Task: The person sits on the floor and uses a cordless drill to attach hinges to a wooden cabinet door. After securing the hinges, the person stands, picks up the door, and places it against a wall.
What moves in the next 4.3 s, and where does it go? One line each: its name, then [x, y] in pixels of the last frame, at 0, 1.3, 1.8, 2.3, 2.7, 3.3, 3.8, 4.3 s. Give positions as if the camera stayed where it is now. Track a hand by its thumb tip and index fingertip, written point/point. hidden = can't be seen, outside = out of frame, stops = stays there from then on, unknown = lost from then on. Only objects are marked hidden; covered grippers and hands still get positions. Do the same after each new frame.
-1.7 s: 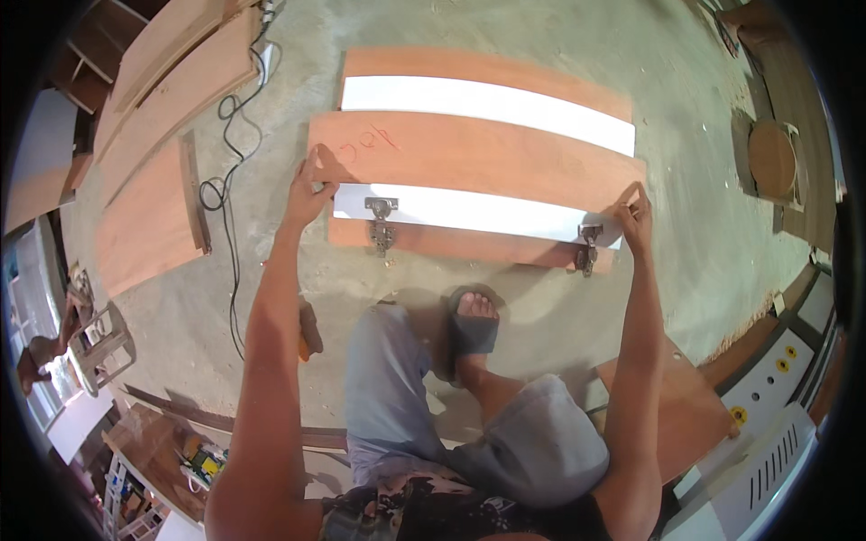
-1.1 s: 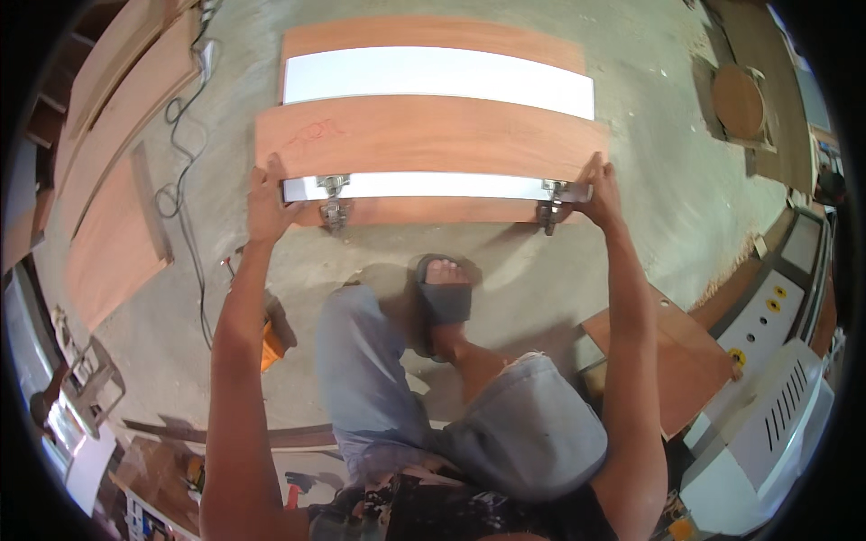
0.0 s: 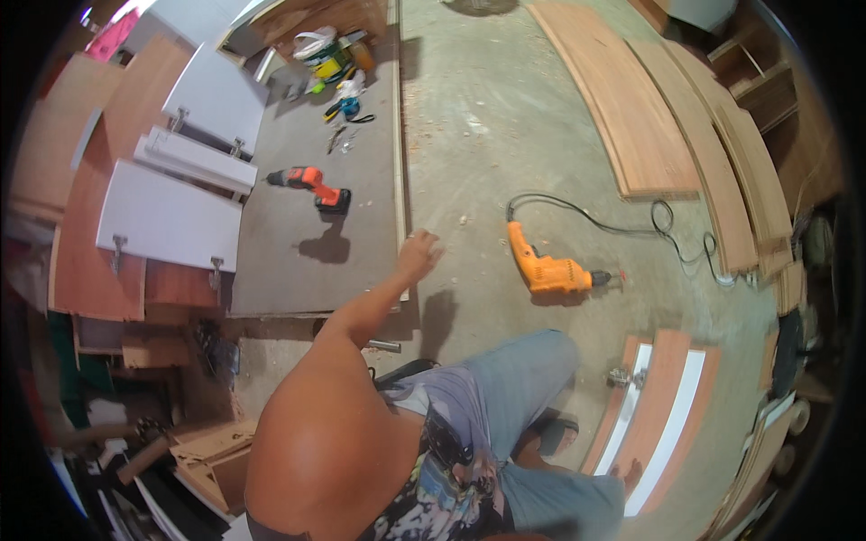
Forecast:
handful of small screws: hidden [366, 139] [359, 141] [372, 131] [378, 136] [388, 132] [363, 145] hidden
left hand: [446, 252]/[440, 241] [344, 241]/[318, 229] stops
right hand: [620, 466]/[641, 460] [370, 136]/[363, 127] [365, 140]/[363, 138] [372, 137]/[371, 129] [381, 126]/[372, 127] [390, 119]/[378, 128] [366, 140]/[370, 139] [421, 133]/[425, 138]

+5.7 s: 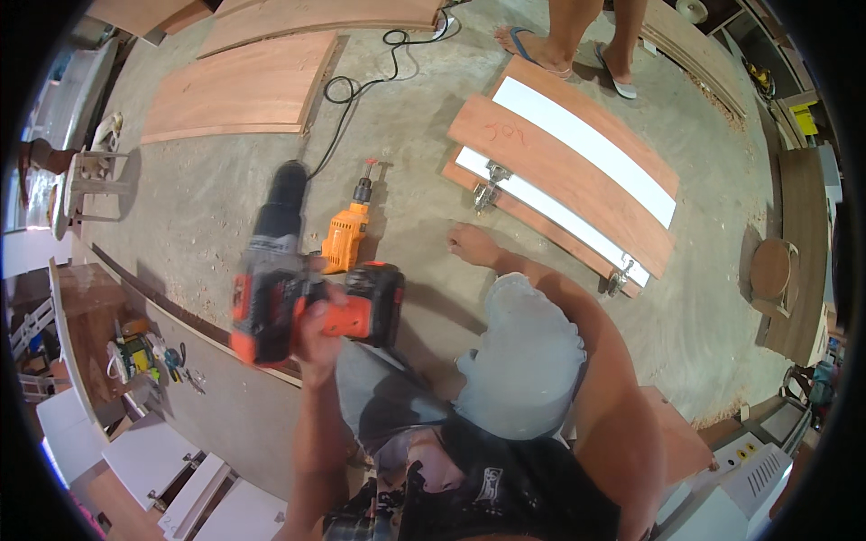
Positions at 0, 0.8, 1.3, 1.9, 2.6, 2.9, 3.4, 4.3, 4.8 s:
orange and black cordless drill: [277, 277] [449, 169] [479, 162] [468, 160] [498, 143] [498, 142] [501, 139] stops
left hand: [318, 304]/[306, 269] [440, 218]/[427, 202] [462, 209]/[450, 180] [450, 212]/[437, 194] [468, 194]/[464, 154] [470, 192]/[463, 161] [474, 190]/[466, 156] [493, 185]/[476, 150] [493, 187]/[472, 154]
right hand: [451, 250]/[453, 244] [485, 179]/[482, 184] [491, 166]/[482, 169] [492, 166]/[484, 169] [478, 180]/[474, 172] [480, 179]/[475, 171] [493, 182]/[488, 179] [500, 178]/[514, 140] [496, 186]/[515, 136]

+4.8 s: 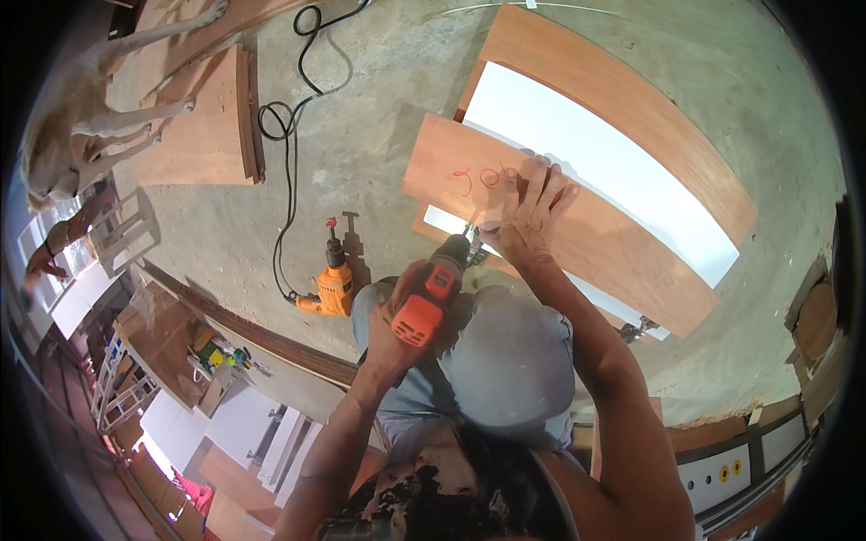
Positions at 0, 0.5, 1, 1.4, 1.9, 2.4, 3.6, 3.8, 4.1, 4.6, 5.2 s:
orange and black cordless drill: [433, 288] [432, 280] [437, 276] [319, 360] [333, 365] [365, 360] [442, 309] [444, 302] [447, 296] [446, 293] [458, 299]
left hand: [447, 315]/[422, 264] [452, 310]/[426, 259] [445, 302]/[436, 284] [352, 380]/[341, 361] [356, 387]/[341, 366] [385, 385]/[361, 349] [450, 337]/[440, 299] [449, 331]/[438, 285] [450, 327]/[440, 281] [453, 325]/[445, 284] [463, 328]/[452, 278]
right hand: [486, 234]/[509, 167] [483, 230]/[510, 170] [490, 220]/[509, 169] [456, 253]/[451, 237] [443, 241]/[444, 238] [429, 259]/[426, 249] [490, 238]/[478, 238] [487, 238]/[477, 235] [487, 238]/[480, 234] [485, 239]/[485, 237] [547, 268]/[564, 207]

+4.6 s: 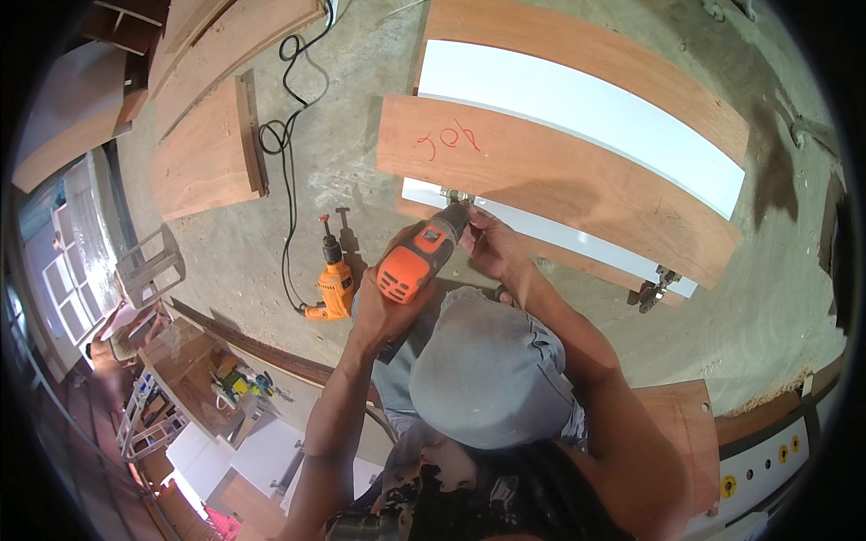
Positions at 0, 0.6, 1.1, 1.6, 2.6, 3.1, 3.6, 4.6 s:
orange and black cordless drill: [421, 252] [433, 255] [439, 257] [437, 250] [305, 359] [435, 346] [556, 332] [615, 306]
left hand: [432, 285]/[419, 242] [442, 286]/[424, 234] [449, 288]/[429, 233] [451, 279]/[428, 229] [328, 380]/[323, 364] [421, 368]/[421, 334] [547, 364]/[549, 341] [605, 321]/[611, 293]
right hand: [469, 210]/[468, 207] [535, 226]/[531, 151] [538, 235]/[527, 153] [536, 236]/[528, 155] [443, 252]/[449, 250] [574, 268]/[567, 267] [648, 269]/[640, 269] [658, 272]/[647, 268]

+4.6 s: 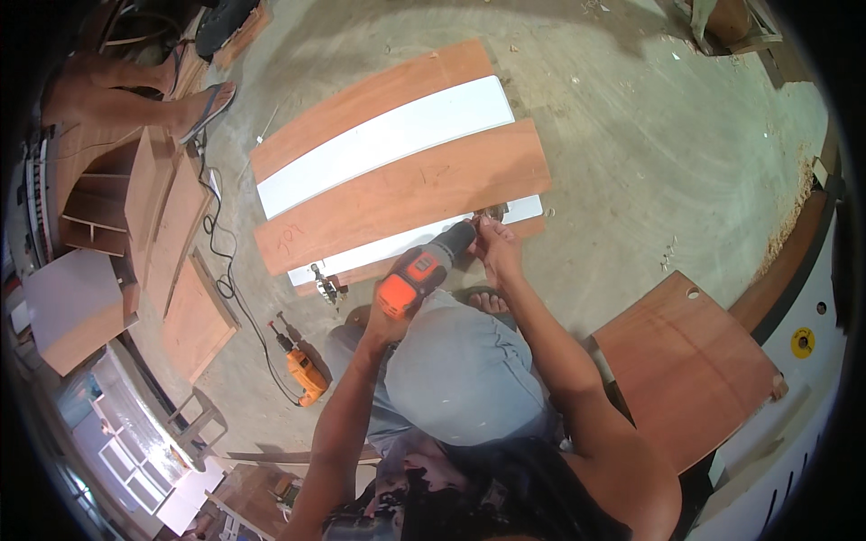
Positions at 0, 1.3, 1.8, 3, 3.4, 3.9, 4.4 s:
orange and black cordless drill: [422, 270] [366, 274] [372, 293] [375, 306] [404, 305] [419, 283] [437, 261]
left hand: [417, 286]/[415, 264] [391, 291]/[387, 285] [394, 311]/[386, 296] [397, 332]/[375, 305] [412, 329]/[398, 288] [416, 304]/[413, 268] [446, 286]/[434, 246]
right hand: [485, 218]/[473, 222] [494, 184]/[481, 166] [498, 190]/[478, 168] [488, 248]/[489, 243] [474, 234]/[468, 231] [487, 226]/[480, 226] [479, 222]/[466, 217]

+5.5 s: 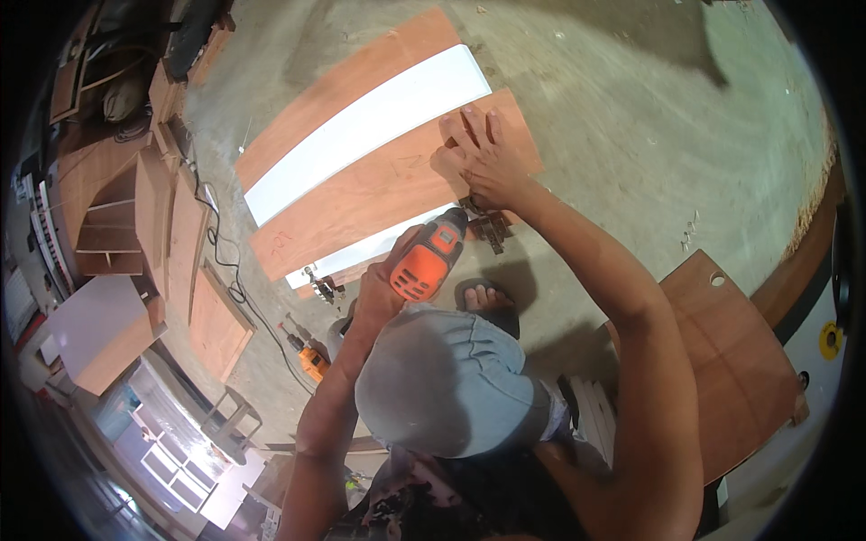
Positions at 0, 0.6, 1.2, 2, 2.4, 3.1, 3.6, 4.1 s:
orange and black cordless drill: [429, 256] [425, 259] [425, 261] [426, 262] [436, 258] [436, 250] [387, 281] [280, 410]
left hand: [430, 287]/[415, 238] [421, 293]/[411, 249] [412, 270]/[414, 239] [428, 280]/[417, 244] [440, 281]/[424, 239] [457, 274]/[428, 229] [403, 311]/[392, 283] [295, 415]/[290, 406]
right hand: [472, 173]/[456, 152] [466, 180]/[450, 153] [467, 176]/[453, 156] [468, 178]/[452, 153] [479, 182]/[451, 155] [476, 191]/[451, 159] [487, 189]/[454, 147] [382, 234]/[373, 220]

